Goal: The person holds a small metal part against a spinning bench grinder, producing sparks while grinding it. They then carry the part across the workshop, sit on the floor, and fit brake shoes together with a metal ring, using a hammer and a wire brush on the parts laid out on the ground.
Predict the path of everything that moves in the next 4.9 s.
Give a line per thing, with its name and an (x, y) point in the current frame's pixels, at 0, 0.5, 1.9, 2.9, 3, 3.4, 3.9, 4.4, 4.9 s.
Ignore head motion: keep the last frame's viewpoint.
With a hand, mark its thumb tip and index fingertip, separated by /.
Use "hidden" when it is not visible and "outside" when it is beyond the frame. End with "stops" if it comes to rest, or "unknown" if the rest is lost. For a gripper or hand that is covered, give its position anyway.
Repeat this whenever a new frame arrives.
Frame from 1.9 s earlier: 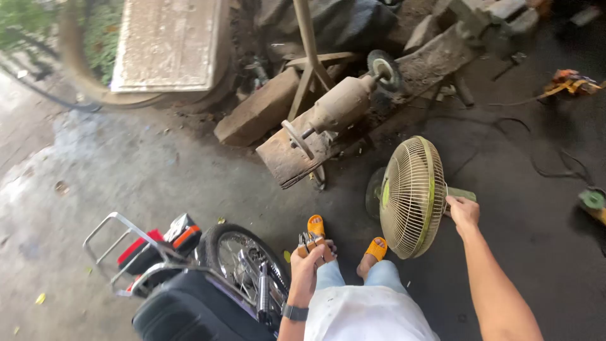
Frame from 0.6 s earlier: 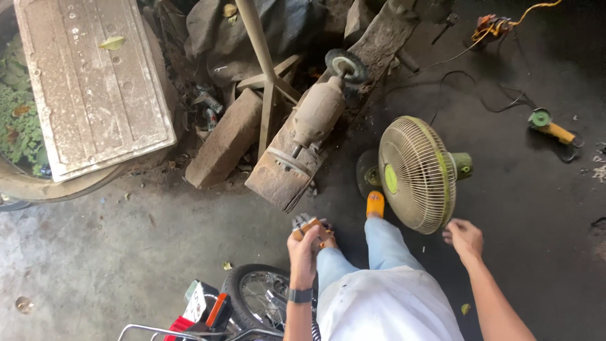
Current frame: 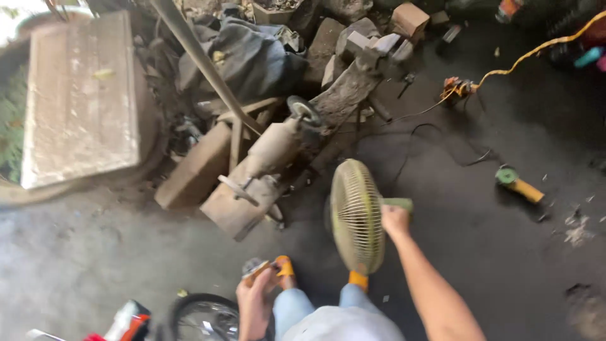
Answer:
green electric fan: (360, 216) (362, 219) (327, 201) (342, 203) (351, 211) (355, 214) (342, 221) (339, 217) (339, 217)
curved metal brake shoe with brown lining: (262, 270) (313, 299) (251, 252) (273, 251) (279, 254) (316, 269) (307, 268) (281, 234) (284, 217)
curved metal brake shoe with brown lining: (256, 272) (304, 304) (245, 255) (266, 251) (272, 254) (309, 272) (301, 271) (276, 236) (276, 227)
curved metal brake shoe with brown lining: (249, 276) (297, 314) (240, 259) (258, 253) (264, 256) (302, 276) (295, 278) (271, 241) (272, 231)
left hand: (268, 273)/(271, 266) (312, 304)/(311, 296) (251, 248)/(255, 247) (269, 250)/(270, 246) (275, 251)/(275, 248) (311, 266)/(312, 264) (306, 269)/(306, 267) (280, 232)/(283, 230) (278, 224)/(284, 230)
right hand: (384, 203)/(386, 208) (382, 203)/(386, 211) (259, 204)/(263, 197) (370, 210)/(373, 205) (381, 213)/(387, 209) (381, 213)/(378, 218) (362, 218)/(363, 225) (356, 212)/(364, 201) (290, 212)/(288, 213)

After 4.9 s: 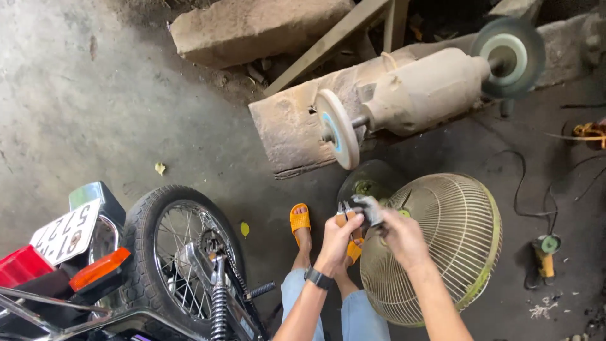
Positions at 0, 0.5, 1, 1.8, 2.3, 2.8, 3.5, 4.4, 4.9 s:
curved metal brake shoe with brown lining: (369, 210) (373, 157) (377, 159) (376, 156) (378, 180) (371, 148) (372, 157) (374, 153) (382, 194)
curved metal brake shoe with brown lining: (349, 215) (324, 219) (317, 225) (309, 221) (325, 225) (324, 227) (329, 229) (319, 235) (336, 234)
curved metal brake shoe with brown lining: (341, 217) (316, 222) (308, 227) (300, 225) (316, 228) (315, 230) (320, 232) (310, 238) (327, 236)
left hand: (357, 216)/(358, 225) (333, 221)/(339, 213) (324, 225)/(330, 214) (317, 222)/(323, 211) (334, 228)/(338, 217) (332, 231)/(337, 222) (337, 231)/(342, 222) (327, 237)/(330, 231) (352, 237)/(348, 235)
right hand: (387, 213)/(377, 207) (369, 148)/(364, 147) (377, 148)/(370, 147) (374, 142)/(367, 144) (394, 173)/(379, 169) (366, 143)/(363, 143) (377, 150)/(369, 148) (377, 144)/(369, 143) (403, 190)/(385, 184)

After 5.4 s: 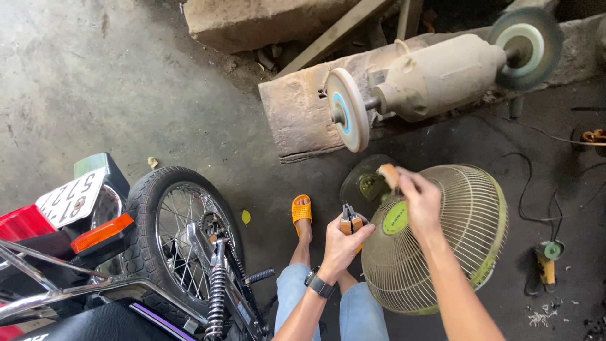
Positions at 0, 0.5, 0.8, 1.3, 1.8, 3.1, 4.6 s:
green electric fan: (435, 240) (435, 240) (435, 240) (435, 240) (435, 240) (435, 240) (469, 251)
curved metal brake shoe with brown lining: (389, 176) (384, 139) (383, 138) (377, 202) (375, 220) (381, 145) outside
curved metal brake shoe with brown lining: (355, 221) (311, 221) (324, 220) (369, 228) (349, 206) (315, 221) outside
curved metal brake shoe with brown lining: (346, 223) (302, 224) (315, 222) (327, 215) (340, 208) (307, 223) outside
left hand: (373, 226)/(364, 224) (325, 222)/(319, 220) (338, 222)/(334, 221) (381, 228)/(367, 214) (362, 210)/(358, 206) (328, 222)/(327, 217) outside
right hand: (402, 177)/(396, 168) (381, 125)/(376, 127) (389, 130)/(380, 128) (399, 201)/(381, 194) (389, 216)/(378, 219) (377, 134)/(375, 135) (523, 257)/(507, 260)

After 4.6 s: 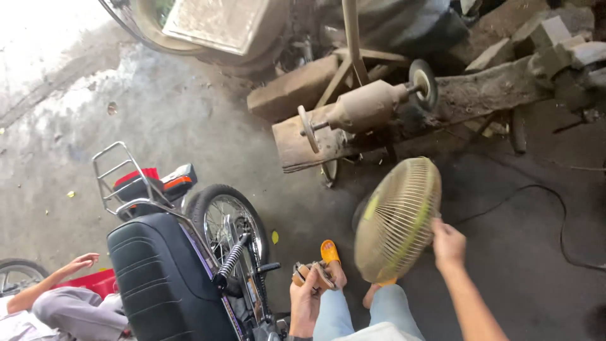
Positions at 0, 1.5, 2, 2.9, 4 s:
green electric fan: (399, 221) (447, 214) stops
curved metal brake shoe with brown lining: (321, 276) (333, 203) (323, 191) (332, 148) (299, 172)
curved metal brake shoe with brown lining: (308, 275) (316, 198) (311, 187) (288, 178) (297, 177)
curved metal brake shoe with brown lining: (299, 277) (311, 200) (306, 189) (283, 181) (292, 180)
left hand: (311, 269)/(317, 264) (324, 198)/(325, 201) (316, 185)/(316, 187) (292, 176)/(294, 176) (299, 179)/(307, 174)
right hand: (434, 219)/(429, 227) (336, 210)/(336, 204) (329, 187)/(326, 189) (329, 140)/(330, 142) (301, 179)/(300, 170)

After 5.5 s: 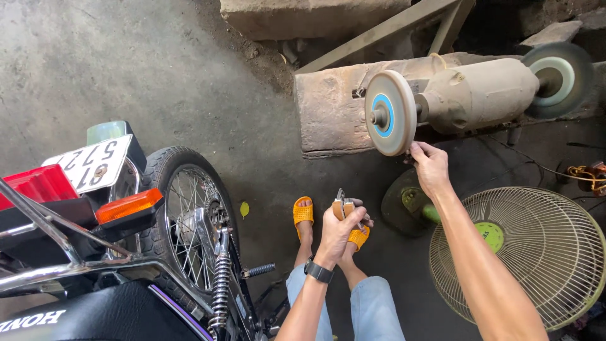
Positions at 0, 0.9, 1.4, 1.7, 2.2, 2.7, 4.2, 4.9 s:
curved metal brake shoe with brown lining: (347, 208) (364, 214) (349, 213) (371, 219) (383, 217) (367, 210) (367, 220) (365, 227)
curved metal brake shoe with brown lining: (412, 154) (414, 163) (415, 146) (400, 174) (403, 224) (403, 206) (419, 185) (406, 174)
curved metal brake shoe with brown lining: (338, 207) (354, 213) (339, 212) (360, 216) (373, 214) (358, 209) (356, 216) (361, 223)
left hand: (361, 211)/(361, 204) (379, 215)/(375, 210) (365, 216)/(361, 207) (390, 224)/(373, 218) (401, 220)/(390, 219) (383, 209)/(379, 209) (377, 222)/(356, 204) (365, 219)/(369, 209)
right hand: (413, 143)/(405, 144) (426, 160)/(415, 154) (411, 138)/(404, 142) (414, 171)/(402, 170) (421, 222)/(412, 220) (418, 203)/(405, 196) (435, 181)/(417, 173) (415, 173)/(406, 167)

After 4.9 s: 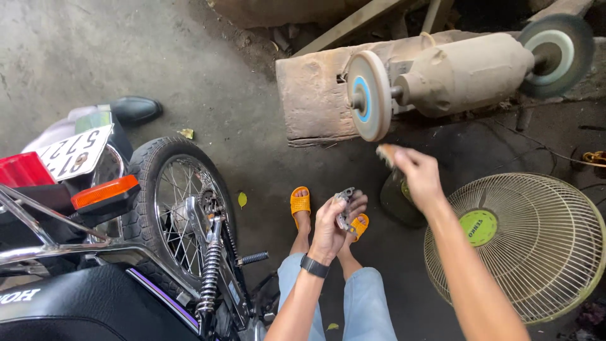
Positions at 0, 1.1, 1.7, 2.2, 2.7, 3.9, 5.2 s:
curved metal brake shoe with brown lining: (345, 210) hidden (395, 227) (321, 214) (314, 205) (328, 198) (344, 185)
curved metal brake shoe with brown lining: (388, 156) (447, 236) (401, 223) (327, 210) (320, 202) (335, 196) (350, 185)
curved metal brake shoe with brown lining: (341, 207) (458, 238) (445, 229) (388, 141) (394, 138) (395, 133) (382, 195)
left hand: (343, 202)/(350, 193) (431, 232)/(455, 220) (399, 221)/(397, 206) (321, 200)/(329, 190) (313, 193)/(322, 182) (350, 207)/(340, 190) (363, 187)/(357, 179)
right hand: (397, 155)/(390, 149) (456, 255)/(467, 243) (447, 240)/(446, 223) (387, 129)/(383, 125) (398, 122)/(390, 124) (396, 125)/(388, 121) (397, 190)/(384, 192)

